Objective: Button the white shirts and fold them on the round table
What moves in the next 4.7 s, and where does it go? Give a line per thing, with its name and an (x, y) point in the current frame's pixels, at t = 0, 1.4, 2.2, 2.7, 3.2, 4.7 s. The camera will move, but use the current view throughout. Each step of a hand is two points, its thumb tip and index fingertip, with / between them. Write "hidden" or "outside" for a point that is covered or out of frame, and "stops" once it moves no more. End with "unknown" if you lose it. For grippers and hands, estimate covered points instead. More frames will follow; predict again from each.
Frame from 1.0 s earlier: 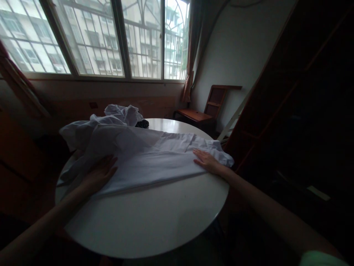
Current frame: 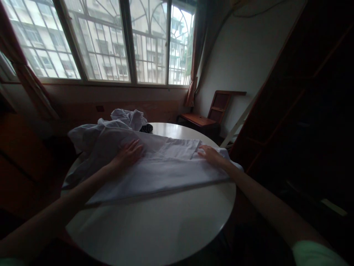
white button-up shirt: (159, 166) (159, 173) (158, 173) (158, 174) (158, 174) (156, 176)
left hand: (139, 156)/(142, 147) (119, 176)/(120, 175) unknown
right hand: (198, 152)/(198, 148) (201, 152)/(198, 151) (218, 163)/(215, 162) (218, 164)/(214, 163) (218, 164)/(215, 163) (209, 150)/(214, 150)

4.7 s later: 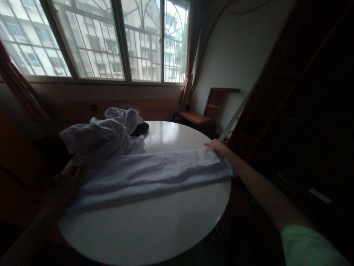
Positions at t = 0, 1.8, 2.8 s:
right hand: (205, 146)/(210, 147) (212, 152)/(213, 148) (186, 173)/(184, 174)

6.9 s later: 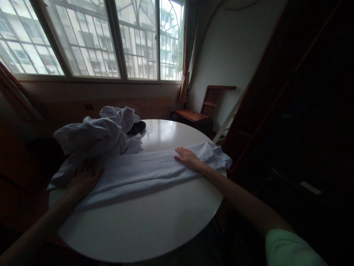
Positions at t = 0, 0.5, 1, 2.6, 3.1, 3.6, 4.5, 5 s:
white button-up shirt: (150, 172) (152, 172) (154, 170) (156, 166) (163, 165) (173, 160) (175, 164) (175, 165)
right hand: (175, 158)/(175, 151) (203, 151)/(202, 146) (204, 151)/(202, 146) (132, 174)/(137, 162) (135, 175)/(133, 164) (176, 143)/(166, 152) unknown

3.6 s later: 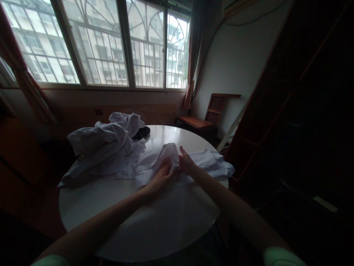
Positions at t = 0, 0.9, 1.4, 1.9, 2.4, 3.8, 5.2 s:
white button-up shirt: (174, 166) (176, 170) (177, 170) (178, 171) stops
left hand: (176, 168)/(175, 159) (155, 167)/(152, 158) (161, 177)/(157, 165) (153, 154)/(152, 159) (153, 157)/(151, 158) (146, 161)/(150, 159) (147, 161)/(150, 159)

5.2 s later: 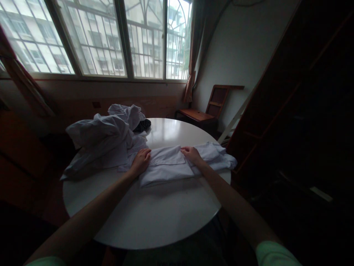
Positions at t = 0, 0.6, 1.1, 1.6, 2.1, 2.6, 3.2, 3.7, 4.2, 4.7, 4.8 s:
left hand: (149, 154)/(152, 151) (149, 154)/(153, 151) (149, 154)/(153, 151) (149, 155)/(150, 151) (149, 155)/(150, 150) (152, 185)/(152, 166) (141, 185)/(152, 170) (157, 177)/(155, 164) (160, 172)/(155, 159) (160, 172)/(156, 161) (161, 168)/(158, 162)
right hand: (181, 151)/(180, 151) (179, 154)/(180, 148) (179, 152)/(182, 145) (180, 154)/(180, 144) (181, 155)/(183, 146) (189, 171)/(193, 174) (191, 171)/(193, 174) (189, 163)/(193, 164) (182, 156)/(183, 152) (180, 156)/(179, 149) (171, 156)/(168, 151)

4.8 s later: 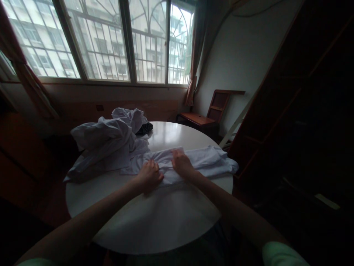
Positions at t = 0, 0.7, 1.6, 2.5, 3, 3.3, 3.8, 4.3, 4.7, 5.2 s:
white button-up shirt: (185, 166) (183, 168) (184, 167) (169, 165) (165, 167) (166, 167) (186, 170) (191, 172) (190, 169) (189, 170)
left hand: (163, 172)/(160, 166) (163, 166)/(161, 156) (197, 174)/(193, 163) (195, 183)/(191, 172) (187, 189)/(194, 184) (188, 189)/(191, 187) (172, 183)/(171, 190) (184, 175)/(181, 181) (178, 170)/(178, 173) (176, 173)/(174, 169)
right hand: (173, 160)/(171, 154) (178, 159)/(179, 153) (221, 156)/(221, 162) (166, 135)/(168, 137) (161, 145)/(159, 142) (167, 155)/(170, 154) (202, 164)/(205, 166) (209, 172)/(210, 171) (208, 169)/(210, 170) (205, 174)/(202, 164)

